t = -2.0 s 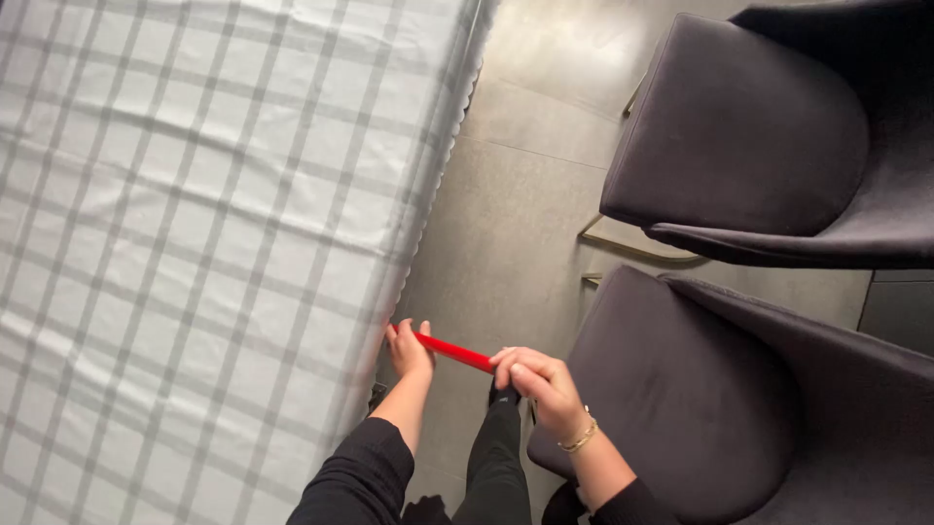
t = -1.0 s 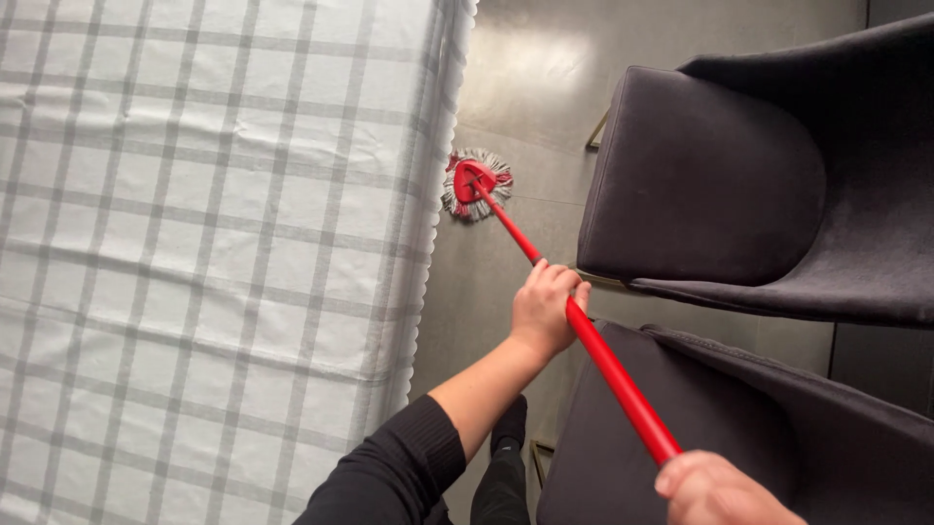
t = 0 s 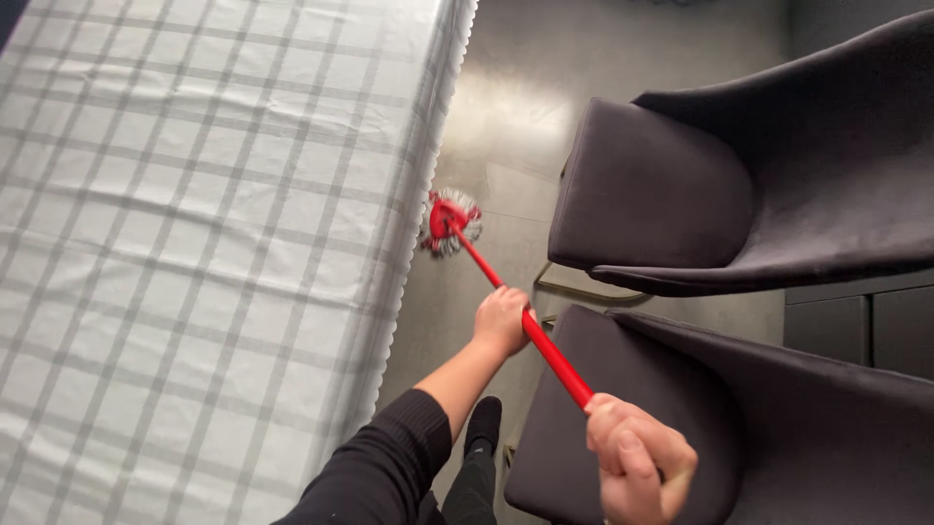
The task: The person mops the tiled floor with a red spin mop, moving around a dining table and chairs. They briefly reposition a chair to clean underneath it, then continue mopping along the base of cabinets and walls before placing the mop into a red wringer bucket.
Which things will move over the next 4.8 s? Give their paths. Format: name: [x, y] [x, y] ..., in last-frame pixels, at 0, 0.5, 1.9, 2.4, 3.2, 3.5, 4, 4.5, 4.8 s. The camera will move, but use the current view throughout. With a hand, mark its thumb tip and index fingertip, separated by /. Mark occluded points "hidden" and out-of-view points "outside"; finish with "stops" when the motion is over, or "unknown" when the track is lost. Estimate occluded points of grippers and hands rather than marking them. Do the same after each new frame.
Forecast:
red spin mop: [530, 325] outside [542, 185] [575, 422] [503, 390] [490, 257] [498, 209] [538, 421] outside
left hand: [532, 312]/[522, 315] [600, 465]/[583, 474] [543, 241]/[556, 220] [575, 384]/[565, 384] [534, 392]/[518, 393] [523, 293]/[515, 287] [525, 266]/[525, 252] [545, 388]/[540, 382] outside/[564, 524]
right hand: [621, 435]/[617, 478] outside [555, 241]/[538, 278] outside outside [504, 375]/[494, 396] [513, 261]/[508, 296] outside outside

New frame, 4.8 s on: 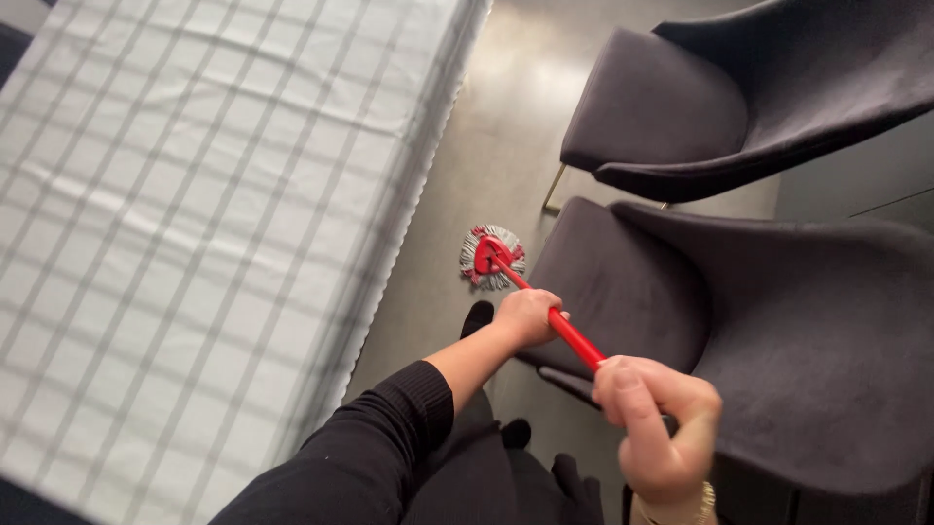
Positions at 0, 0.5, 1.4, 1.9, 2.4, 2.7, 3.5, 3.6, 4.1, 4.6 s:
red spin mop: [556, 319] [499, 351] [398, 358] [563, 523] outside outside [489, 440] [453, 400] [400, 319] [510, 301]
left hand: [565, 316]/[550, 321] [519, 338]/[505, 350] [400, 354]/[393, 345] [555, 480]/[551, 475] outside [495, 488]/[487, 498] [498, 403]/[489, 413] [462, 372]/[455, 383] [403, 323]/[387, 303] [525, 308]/[510, 302]
right hand: [628, 369]/[626, 427] [566, 461]/[576, 484] [429, 402]/[439, 428] outside outside outside outside outside [424, 343]/[437, 361] [589, 322]/[593, 349]

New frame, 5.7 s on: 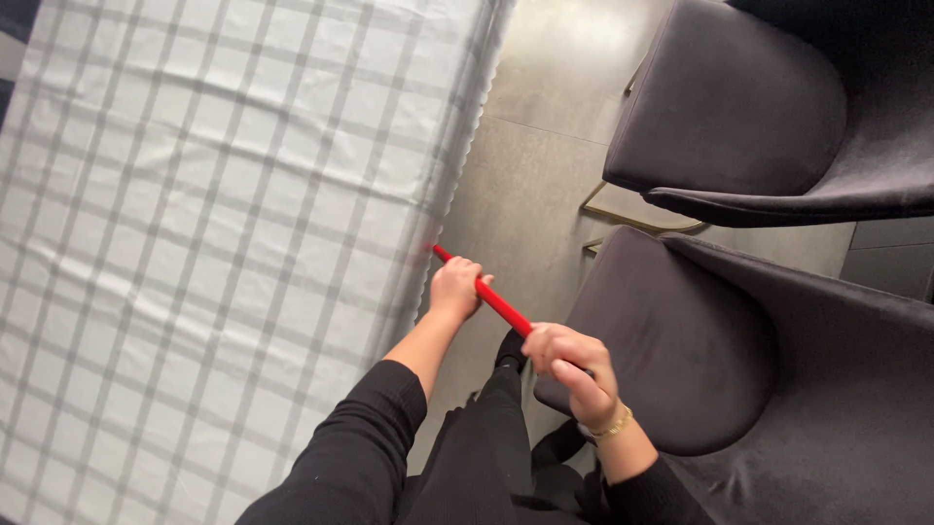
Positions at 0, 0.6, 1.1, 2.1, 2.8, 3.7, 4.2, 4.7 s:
red spin mop: [486, 293] [631, 256] [613, 214] [640, 160] [638, 187] outside outside outside
left hand: [491, 278]/[476, 281] [645, 263]/[615, 279] [623, 228]/[595, 244] [639, 174]/[618, 186] [642, 206]/[635, 197] [606, 464]/[603, 457] outside outside
right hand: [557, 363]/[552, 383] [841, 328]/[835, 367] [795, 275]/[783, 303] [728, 196]/[709, 245] [663, 237]/[637, 262] outside outside outside

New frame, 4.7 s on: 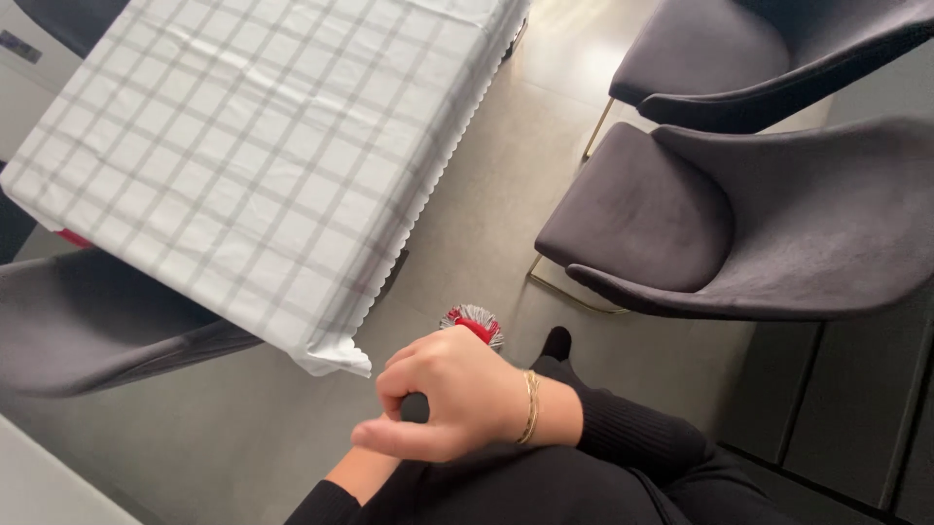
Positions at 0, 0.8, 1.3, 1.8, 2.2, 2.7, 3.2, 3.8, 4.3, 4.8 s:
red spin mop: [470, 328] [377, 310] [394, 311] [396, 341] [379, 339] [360, 332] [354, 349] [381, 304] [459, 296] [514, 268]
dark gray velvet chair: [737, 222] [748, 232] [731, 207] [617, 161] [570, 150] [565, 147] [531, 133] [514, 143] stops
dark gray velvet chair: [773, 58] [773, 58] [773, 58] [773, 58] [773, 58] [773, 58] [773, 58] [773, 58] [791, 36] [791, 62]
left hand: [473, 360]/[480, 368] [425, 290]/[434, 293] [435, 286]/[443, 287] [434, 305]/[445, 306] [415, 306]/[428, 306] [398, 303]/[411, 306] [395, 312]/[404, 317] [417, 278]/[427, 279] [464, 270]/[469, 275] [599, 213]/[580, 213]
right hand: [359, 436]/[415, 424] [904, 242]/[933, 255] [864, 245]/[892, 242] [717, 175]/[729, 156] [653, 152]/[668, 143] [631, 175]/[634, 174] [556, 159]/[564, 167] [668, 99]/[661, 113] outside [930, 2]/outside

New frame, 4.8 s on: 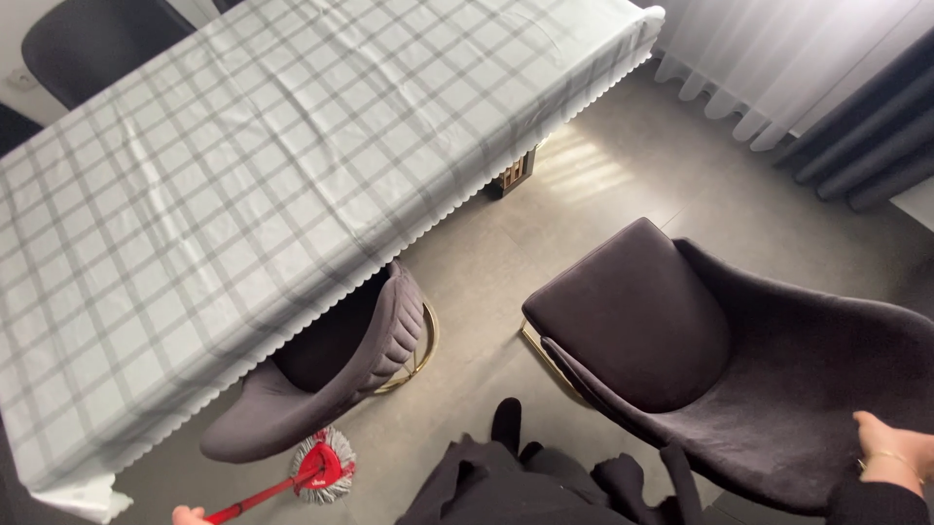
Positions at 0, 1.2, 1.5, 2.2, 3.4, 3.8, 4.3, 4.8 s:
red spin mop: [241, 508] [292, 510] [262, 514] [255, 521] [272, 484] [454, 358] [673, 222] [887, 252]
dark gray velvet chair: [722, 365] [634, 294] [600, 261] [537, 209] [502, 202] stops
left hand: [399, 462]/[374, 456] outside outside outside [262, 451]/[290, 456] [418, 331]/[444, 362] [693, 196]/[693, 228] [839, 289]/[804, 291]
right hand: [855, 408]/[883, 441] [753, 299]/[765, 293] [693, 258]/[705, 250] [597, 185]/[600, 173] [606, 256]/[597, 249] [756, 317]/[743, 305] outside outside

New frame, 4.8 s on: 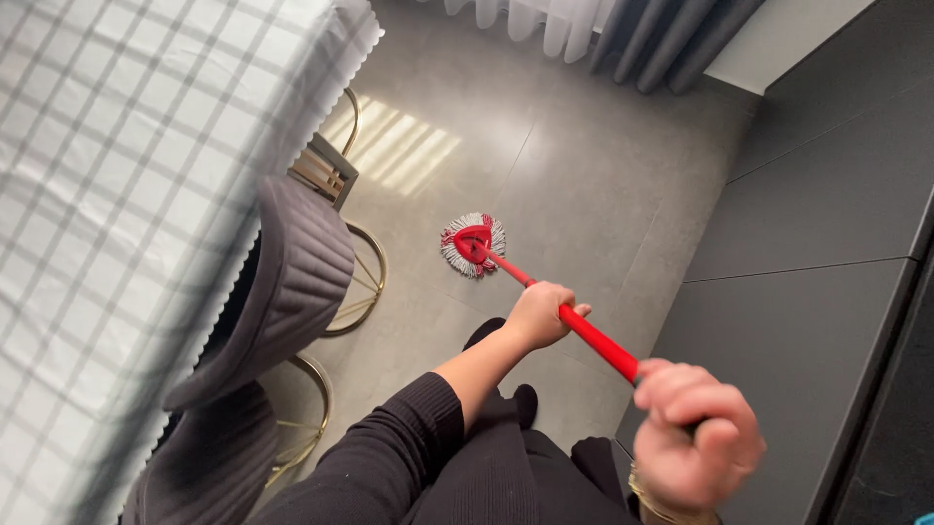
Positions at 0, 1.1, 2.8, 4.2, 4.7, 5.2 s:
red spin mop: [569, 316] [536, 95] [608, 333] [680, 441] outside [720, 394]
left hand: [586, 308]/[557, 320] [554, 131]/[548, 110] [608, 336]/[599, 325] [659, 426]/[663, 418] outside [686, 379]/[691, 368]
right hand: [711, 426]/[664, 415] [522, 96]/[526, 122] [637, 464]/[614, 474] outside unknown

